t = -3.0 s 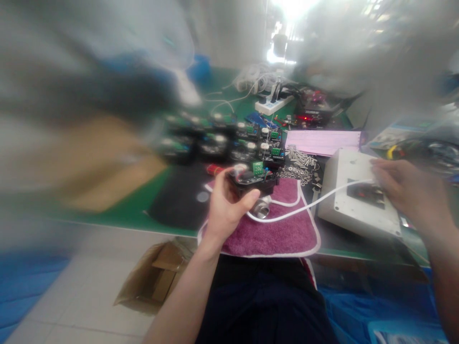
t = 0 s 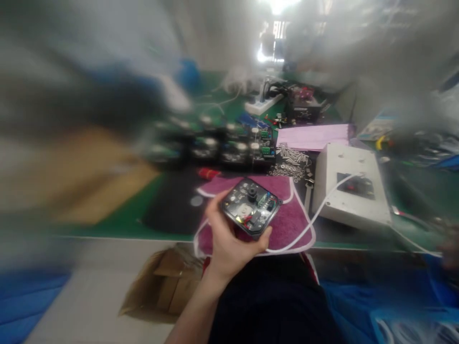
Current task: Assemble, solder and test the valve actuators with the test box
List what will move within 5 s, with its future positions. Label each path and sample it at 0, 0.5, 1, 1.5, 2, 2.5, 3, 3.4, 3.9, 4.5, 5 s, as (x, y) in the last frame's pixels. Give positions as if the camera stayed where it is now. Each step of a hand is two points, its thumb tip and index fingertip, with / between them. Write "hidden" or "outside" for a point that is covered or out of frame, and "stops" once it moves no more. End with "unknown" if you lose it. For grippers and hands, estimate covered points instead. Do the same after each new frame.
black valve actuator with exposed circuit board: (249, 206) (252, 209) (252, 210) (253, 209) (254, 209) (253, 209) (253, 209) (253, 209) (255, 206) (259, 203) (260, 204)
thin metal screwdriver: (363, 214) (291, 228) (284, 224) (285, 223) (282, 223) (282, 223) (283, 226) (280, 223) (289, 220) (294, 213) (302, 213)
left hand: (269, 230)/(229, 194) (275, 229)/(224, 201) (277, 230)/(223, 201) (277, 230)/(225, 202) (277, 231)/(223, 201) (277, 231)/(222, 200) (277, 231)/(222, 201) (279, 233)/(222, 200) (280, 228)/(226, 196) (284, 224)/(232, 193) (286, 227)/(231, 196)

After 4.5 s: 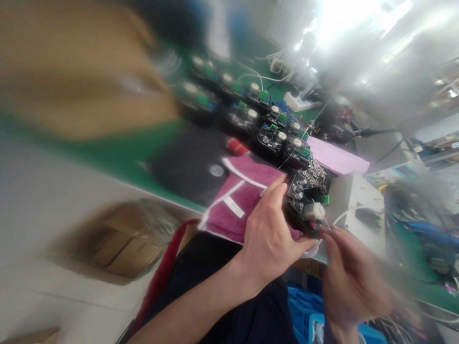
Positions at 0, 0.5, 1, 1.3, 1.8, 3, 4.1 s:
black valve actuator with exposed circuit board: (305, 204) (303, 204) (300, 204) (295, 204) (294, 205) (293, 205) (285, 198)
thin metal screwdriver: (326, 225) (328, 226) (326, 226) (321, 226) (320, 229) (322, 229) (349, 238)
left hand: (314, 231)/(287, 183) (313, 235)/(282, 185) (309, 231)/(280, 183) (309, 232)/(275, 183) (307, 231)/(273, 183) (308, 231)/(274, 185) (299, 227)/(275, 183)
right hand: (326, 234)/(334, 232) (334, 243)/(334, 237) (333, 241)/(328, 235) (324, 248)/(328, 237) (330, 253)/(326, 244) (323, 246)/(322, 249) (363, 263)/(371, 264)

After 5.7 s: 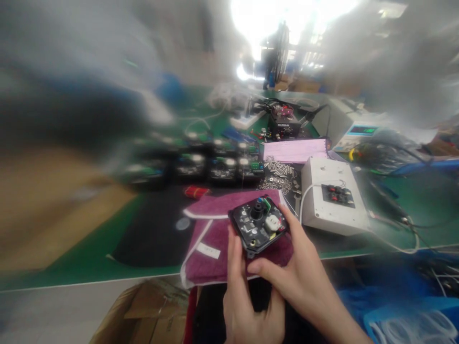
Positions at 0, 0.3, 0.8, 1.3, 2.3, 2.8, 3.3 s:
black valve actuator with exposed circuit board: (259, 226) (261, 212) (251, 234) (253, 207) (256, 203) stops
right hand: (251, 263)/(276, 205) (264, 231)/(274, 186) (273, 259)/(259, 189) (286, 210)/(275, 190) (343, 169)/(344, 168) unknown

